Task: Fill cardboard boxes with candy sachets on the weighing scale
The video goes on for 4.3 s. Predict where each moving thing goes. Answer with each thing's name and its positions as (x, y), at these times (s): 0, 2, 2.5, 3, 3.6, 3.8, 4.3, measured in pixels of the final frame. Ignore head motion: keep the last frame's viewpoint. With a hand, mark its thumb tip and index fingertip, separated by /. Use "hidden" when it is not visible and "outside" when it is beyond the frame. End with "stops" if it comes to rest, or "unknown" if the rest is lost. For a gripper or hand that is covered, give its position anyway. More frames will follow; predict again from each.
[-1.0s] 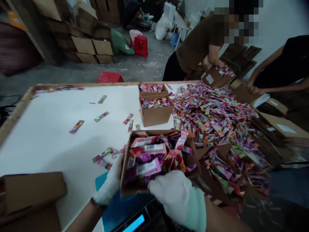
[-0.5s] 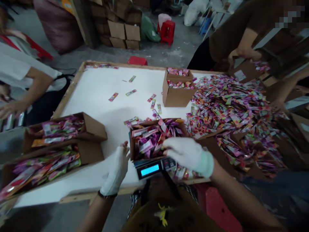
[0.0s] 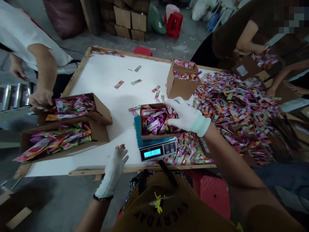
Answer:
cardboard box of candy sachets: (63, 139) hidden (63, 121) stops
right hand: (166, 121)/(164, 104) (181, 112)/(181, 111) (187, 129)/(188, 117) (199, 118)/(194, 120) (183, 126)/(175, 120) (178, 126)/(172, 126) (216, 125)/(212, 123)

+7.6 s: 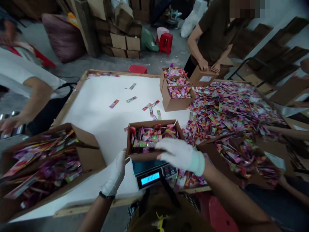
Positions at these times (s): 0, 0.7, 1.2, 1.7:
left hand: (126, 150)/(129, 149) (108, 182)/(115, 178) (114, 190)/(117, 189) (127, 188)/(128, 187)
right hand: (155, 156)/(153, 150) (158, 135)/(154, 123) (191, 152)/(191, 148) (192, 158)/(189, 153)

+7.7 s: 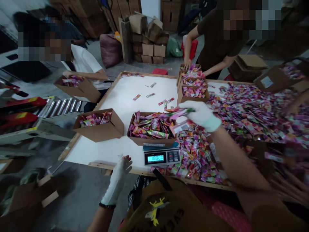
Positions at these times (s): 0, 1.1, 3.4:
left hand: (124, 156)/(128, 157) (125, 166)/(128, 165) (128, 169)/(128, 168)
right hand: (186, 114)/(176, 109) (181, 116)/(176, 115) (211, 127)/(210, 128)

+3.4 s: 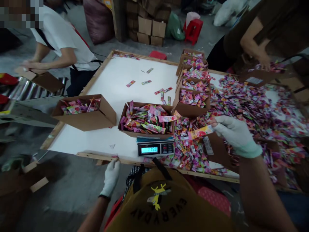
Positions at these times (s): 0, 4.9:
right hand: (212, 124)/(211, 125) (196, 141)/(198, 144)

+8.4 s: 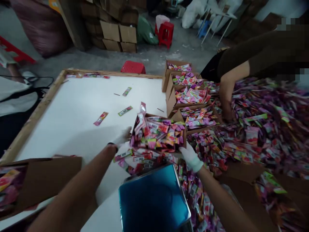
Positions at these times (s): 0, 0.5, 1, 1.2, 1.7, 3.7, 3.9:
cardboard box of candy sachets: (158, 133) (149, 191) outside stops
right hand: (178, 146)/(175, 138) (205, 195)/(201, 163) outside/(225, 214) outside outside outside unknown

